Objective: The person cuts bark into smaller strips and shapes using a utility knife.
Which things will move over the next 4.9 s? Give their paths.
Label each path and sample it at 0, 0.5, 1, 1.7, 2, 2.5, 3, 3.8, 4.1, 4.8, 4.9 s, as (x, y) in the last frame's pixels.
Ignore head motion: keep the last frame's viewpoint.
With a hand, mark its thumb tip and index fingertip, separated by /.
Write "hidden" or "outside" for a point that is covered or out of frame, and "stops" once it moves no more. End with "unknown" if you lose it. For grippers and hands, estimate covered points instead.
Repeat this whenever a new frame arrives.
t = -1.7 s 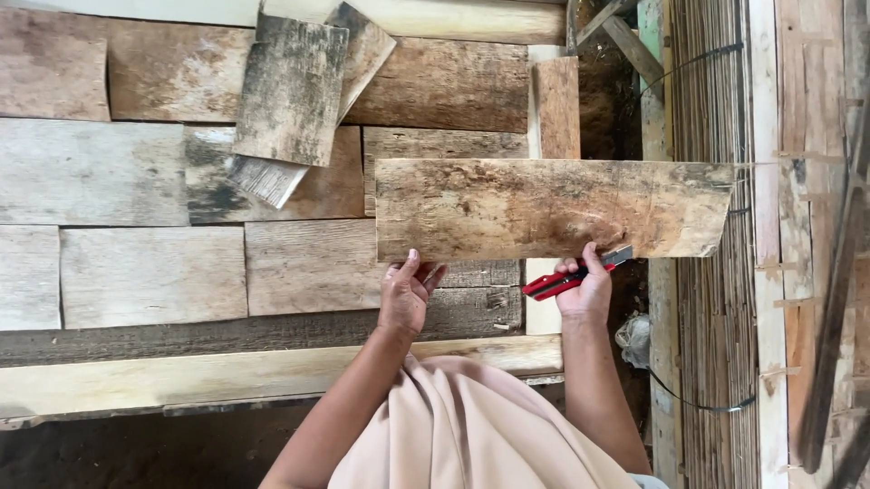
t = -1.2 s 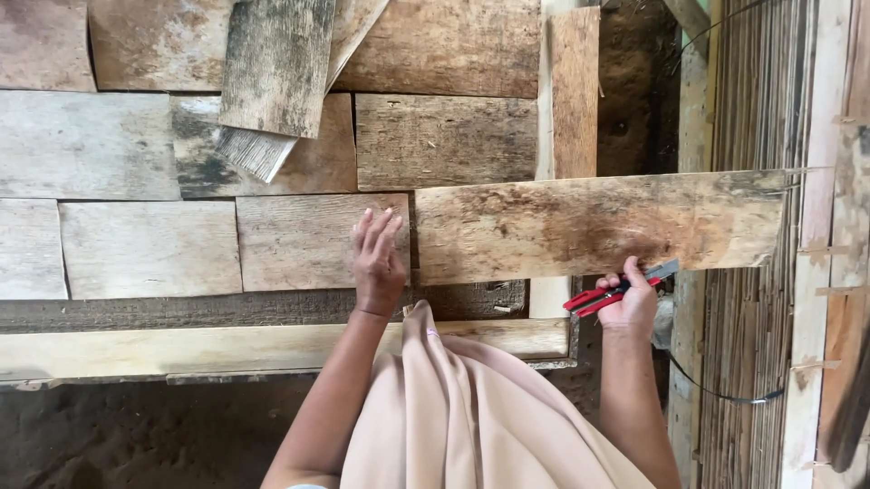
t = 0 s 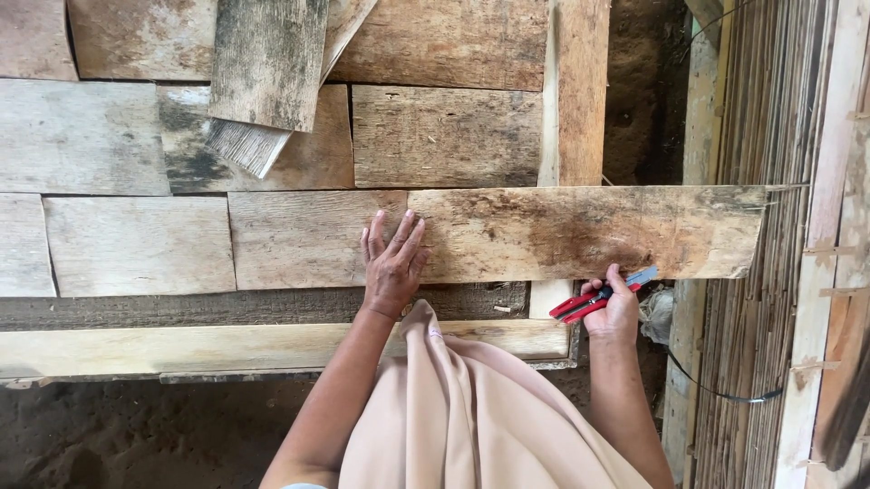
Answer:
red utility knife: (602, 295) (601, 298) (601, 299) (614, 197) (605, 151) (725, 96) (532, 280) (537, 307) (537, 306) (525, 345) (521, 347)
long mottled bark sheet: (585, 234) (584, 234) (577, 236) (567, 236) (564, 237) (565, 242) (569, 235) (578, 233) stops
narrow orange-brown wood strip: (583, 92) (583, 92) (583, 92) (583, 92) (583, 92) (722, 7) (519, 206) (514, 201) (512, 200) (508, 211) (510, 211)
left hand: (431, 251)/(424, 223) (403, 248)/(422, 223) (416, 256)/(433, 226) (468, 272)/(466, 220) (467, 275)/(470, 226) (465, 277)/(470, 228) (454, 269)/(499, 216) (448, 259)/(511, 214) (452, 255)/(509, 213) (466, 256)/(506, 213) (488, 258)/(510, 211)
right hand: (614, 262)/(612, 277) (613, 262)/(610, 277) (608, 264)/(609, 277) (596, 200)/(612, 196) (588, 174)/(592, 167) (701, 69)/(735, 43) (508, 278)/(543, 238) (495, 290)/(539, 241) (494, 290)/(538, 241) (483, 325)/(526, 282) (482, 326)/(522, 284)

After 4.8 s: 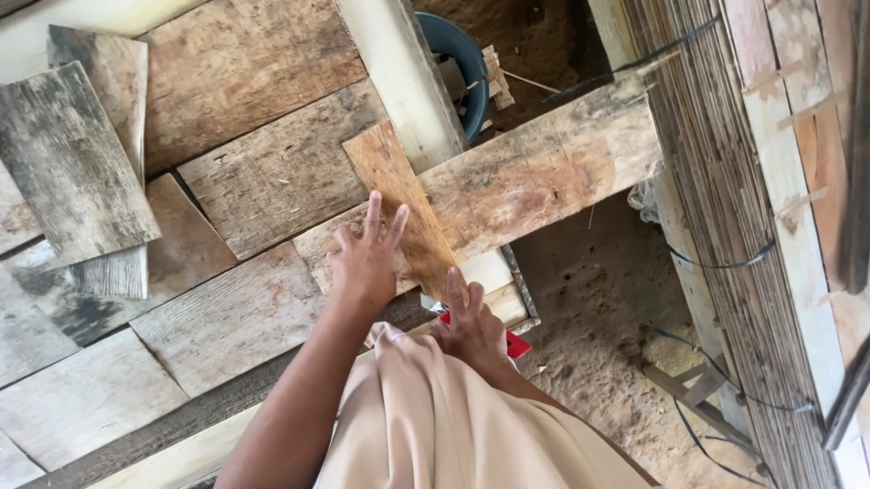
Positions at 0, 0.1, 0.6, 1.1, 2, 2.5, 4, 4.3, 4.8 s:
red utility knife: (478, 329) (478, 331) (476, 332) (492, 287) (450, 245) (469, 279) (463, 262) (474, 278) (470, 290)
narrow orange-brown wood strip: (402, 211) (403, 210) (404, 211) (412, 226) stops
left hand: (380, 275)/(399, 214) (400, 269)/(400, 212) (435, 273)/(406, 208) (431, 274)/(413, 205) (429, 263)/(422, 207) (422, 272)/(423, 211) (434, 273)/(422, 208) (422, 264)/(423, 209) (435, 276)/(419, 206)
right hand: (433, 326)/(456, 267) (434, 326)/(453, 270) (437, 327)/(453, 276) (484, 289)/(486, 272) (422, 210)/(434, 208) (438, 243)/(449, 244) (421, 209)/(433, 209) (433, 230)/(445, 224) (464, 294)/(472, 293)

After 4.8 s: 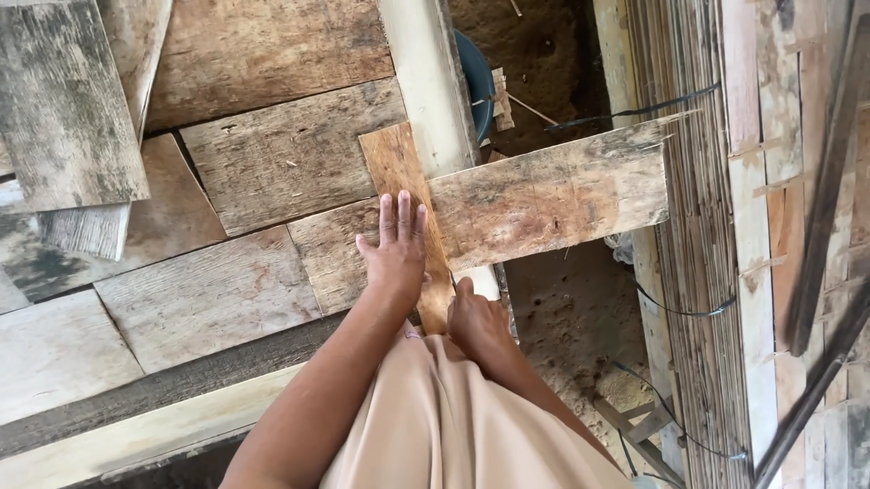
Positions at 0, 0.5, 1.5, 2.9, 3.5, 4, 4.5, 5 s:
red utility knife: (459, 302) (468, 280) (451, 318) (447, 228) (436, 204) (473, 312) (460, 296) (469, 282)
right hand: (454, 304)/(461, 305) (447, 249)/(458, 246) (429, 320)/(451, 287) (436, 223)/(447, 231) (428, 212)/(437, 215) (440, 241)/(448, 244) (458, 301)/(460, 301) (457, 282)/(469, 285)

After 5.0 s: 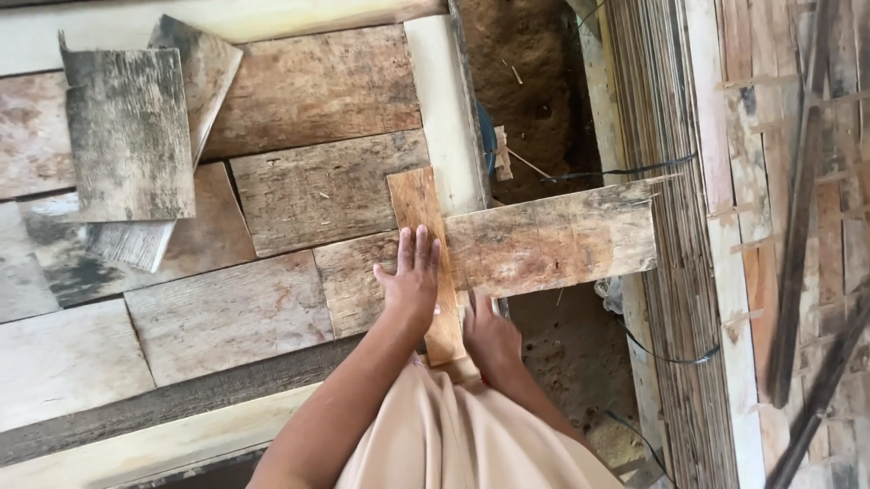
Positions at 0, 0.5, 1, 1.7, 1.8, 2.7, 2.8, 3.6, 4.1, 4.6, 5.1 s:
red utility knife: (474, 310) (472, 305) (476, 344) (472, 333) (506, 362) (581, 324) (581, 327) (471, 315) (471, 305) (479, 349) (471, 307)
long mottled bark sheet: (489, 253) (489, 253) (489, 253) (489, 253) (489, 253) (568, 251) (567, 252) (552, 242) stops
right hand: (464, 309)/(474, 313) (441, 244)/(450, 248) (455, 289)/(459, 292) (467, 340)/(473, 342) (520, 321)/(518, 321) (591, 288)/(604, 293) (588, 290)/(599, 294) (450, 246)/(456, 244) (433, 247)/(448, 240) (452, 281)/(458, 280) (436, 244)/(448, 240)

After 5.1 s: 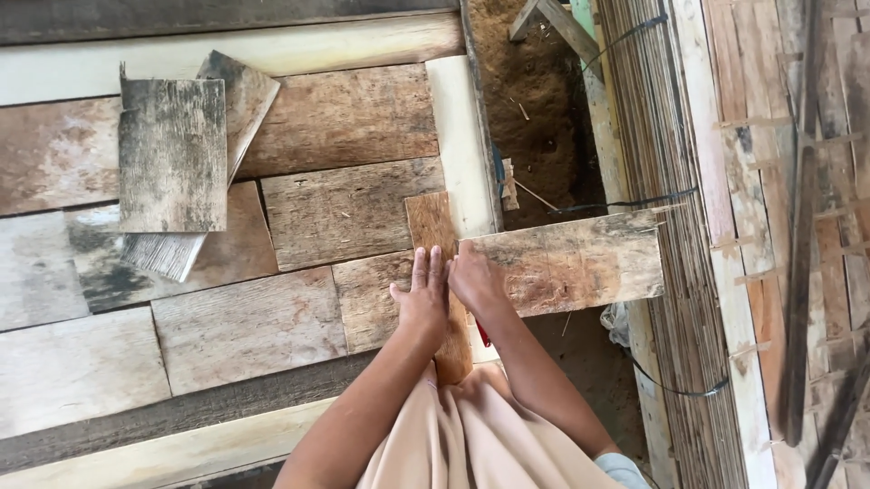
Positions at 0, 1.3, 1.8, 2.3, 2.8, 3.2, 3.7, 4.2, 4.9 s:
red utility knife: (481, 327) (500, 387) (482, 332) (514, 337) (544, 342) (544, 338) (550, 357) (460, 301) (464, 273)
long mottled bark sheet: (560, 266) (560, 266) (560, 266) (560, 266) (559, 268) (559, 270) (569, 287) (466, 206) (373, 181)
narrow orange-brown wood strip: (440, 287) (440, 287) (440, 288) (438, 285) (439, 286) (437, 288) (436, 288) (447, 341) (438, 274)
left hand: (437, 306)/(449, 267) (437, 315)/(449, 265) (442, 304)/(449, 270) (435, 300)/(449, 265) (426, 303)/(447, 264) (432, 302)/(447, 266) (416, 317)/(449, 264) (448, 332)/(445, 271) (444, 336)/(445, 276)
right hand: (449, 265)/(460, 262) (473, 324)/(479, 322) (448, 265)/(460, 264) (440, 286)/(457, 296) (556, 301)/(569, 315) (558, 299)/(561, 305) (541, 332)/(543, 324) (480, 234)/(481, 243) (458, 282)/(467, 285)

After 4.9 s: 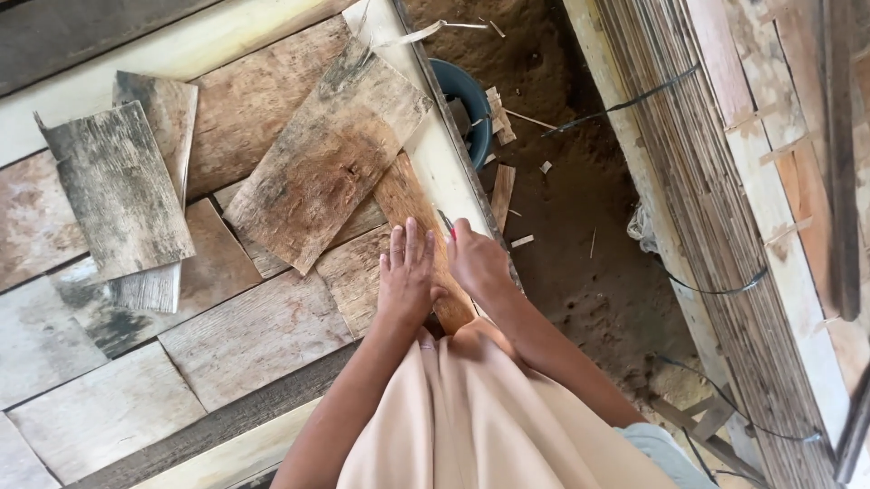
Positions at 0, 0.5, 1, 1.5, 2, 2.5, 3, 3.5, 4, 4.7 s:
red utility knife: (450, 230) (438, 222) (436, 225) (453, 265) (487, 293) (521, 320) (451, 305) (465, 282) (376, 267) (225, 248)
long mottled bark sheet: (328, 158) (328, 158) (328, 158) (328, 158) (328, 158) (328, 158) (337, 165) (348, 165) (317, 160) (180, 198)
narrow orange-brown wood strip: (423, 238) (417, 241) (415, 242) (415, 244) (415, 246) (442, 280) (401, 277) (414, 251) (321, 262) (321, 262)
left hand: (445, 297)/(430, 238) (445, 297)/(432, 234) (445, 295)/(432, 234) (443, 293)/(430, 236) (444, 296)/(432, 236) (394, 265)/(398, 231) (340, 242)/(306, 208) (319, 212)/(264, 161) (252, 233)/(245, 217) (122, 228)/(110, 236)
right hand: (445, 240)/(456, 240) (437, 228)/(446, 228) (434, 230)/(443, 231) (455, 276)/(462, 281) (431, 320)/(462, 284) (488, 312)/(514, 299) (436, 332)/(457, 279) (443, 303)/(469, 266) (336, 250)/(359, 238) (181, 238)/(209, 223)

